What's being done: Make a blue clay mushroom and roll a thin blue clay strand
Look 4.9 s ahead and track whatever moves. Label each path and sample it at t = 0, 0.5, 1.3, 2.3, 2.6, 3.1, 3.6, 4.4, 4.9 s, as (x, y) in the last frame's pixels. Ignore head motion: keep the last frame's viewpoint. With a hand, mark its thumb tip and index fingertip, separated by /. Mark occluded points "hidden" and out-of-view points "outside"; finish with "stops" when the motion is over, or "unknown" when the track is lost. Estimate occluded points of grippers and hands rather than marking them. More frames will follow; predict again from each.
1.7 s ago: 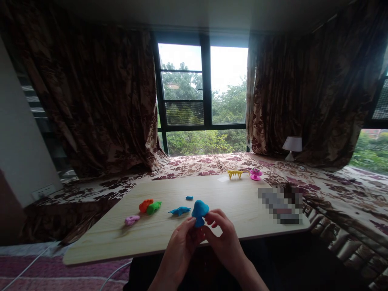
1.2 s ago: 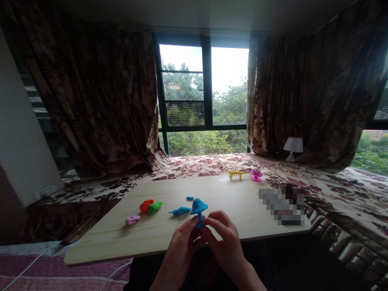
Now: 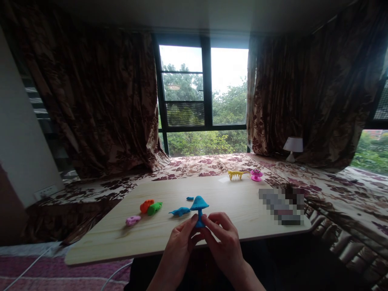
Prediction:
blue clay mushroom cap: (199, 204) (197, 210) (198, 225) (198, 214) (199, 216) (199, 214) (200, 211) (212, 212) (212, 212)
blue clay mushroom stem: (200, 219) (197, 220) hidden (197, 225) (196, 227) (198, 225) (199, 224) (197, 218) (201, 224)
left hand: (196, 216)/(205, 219) (197, 216)/(199, 213) unknown
right hand: (207, 228)/(200, 217) (216, 224)/(210, 220) (205, 231)/(201, 230) (208, 222)/(202, 213) (200, 223)/(194, 205) (199, 216)/(197, 207) (200, 212)/(198, 205) (212, 212)/(209, 202) (204, 222)/(198, 213)

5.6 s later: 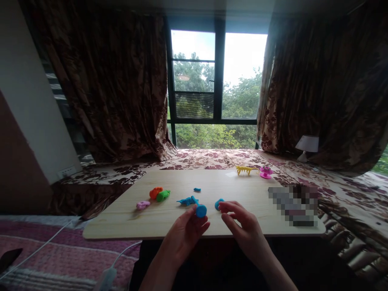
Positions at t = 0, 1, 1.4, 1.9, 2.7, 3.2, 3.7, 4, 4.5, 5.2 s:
blue clay mushroom stem: (201, 211) (214, 219) (210, 216) (211, 218) (211, 219) (211, 216) (212, 219) stops
left hand: (200, 209)/(206, 209) (213, 224)/(216, 221) (213, 222)/(215, 225) (208, 223)/(213, 223) (206, 227)/(212, 220) (210, 224)/(213, 222) (209, 225)/(215, 219) (209, 225)/(214, 220) (209, 226)/(213, 220) (210, 223)/(214, 219)
right hand: (224, 215)/(218, 205) (219, 223)/(213, 223) (215, 218)/(210, 219) (213, 221)/(211, 221) (214, 218)/(209, 214) (214, 219)/(210, 221) (224, 229)/(211, 219) (226, 227)/(213, 218) (224, 231)/(212, 222) (227, 225)/(213, 216)

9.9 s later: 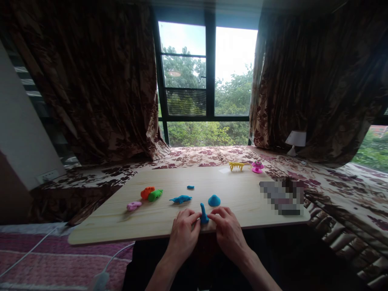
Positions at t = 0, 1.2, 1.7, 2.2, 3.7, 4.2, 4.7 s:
left hand: (201, 218)/(206, 216) (206, 212)/(206, 205) (206, 210)/(209, 208) (207, 208)/(209, 204) (201, 204)/(202, 200) (196, 205)/(198, 202) (204, 207)/(205, 212)
right hand: (219, 223)/(205, 215) (206, 206)/(199, 202) (208, 205)/(201, 203) (218, 208)/(202, 203) (217, 212)/(213, 200) (211, 222)/(207, 207) (214, 222)/(210, 206)

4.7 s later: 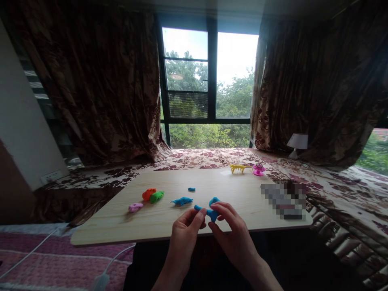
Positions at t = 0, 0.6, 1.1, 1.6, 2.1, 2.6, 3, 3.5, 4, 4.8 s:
blue clay mushroom stem: (207, 212) (211, 212) (215, 217) (216, 219) (217, 218) (219, 218) (218, 215) (211, 218) stops
left hand: (206, 209)/(207, 215) (206, 210)/(207, 203) (204, 212)/(208, 207) (209, 217)/(211, 210) (206, 219)/(209, 213) (209, 220)/(210, 209) (211, 222)/(208, 212) (207, 219)/(209, 211) (196, 217)/(197, 212) (206, 221)/(210, 217)
right hand: (215, 224)/(211, 208) (216, 220)/(216, 205) (214, 222)/(212, 214) (215, 224)/(211, 217) (217, 224)/(215, 213) (217, 222)/(213, 218) (217, 220)/(214, 218) (217, 221)/(213, 211) (210, 217)/(207, 215) (222, 221)/(209, 213)

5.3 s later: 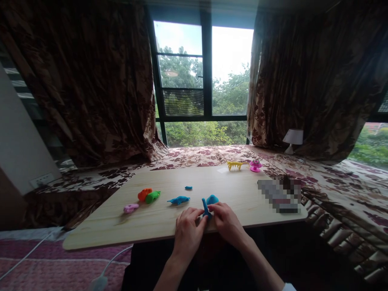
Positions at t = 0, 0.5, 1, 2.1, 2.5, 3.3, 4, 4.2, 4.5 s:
right hand: (217, 213)/(207, 208) (209, 211)/(207, 209) (211, 211)/(208, 210) (208, 203)/(204, 200) (221, 217)/(208, 212) (222, 223)/(208, 217) (224, 220)/(211, 212) (221, 220)/(209, 213) (219, 220)/(206, 212)

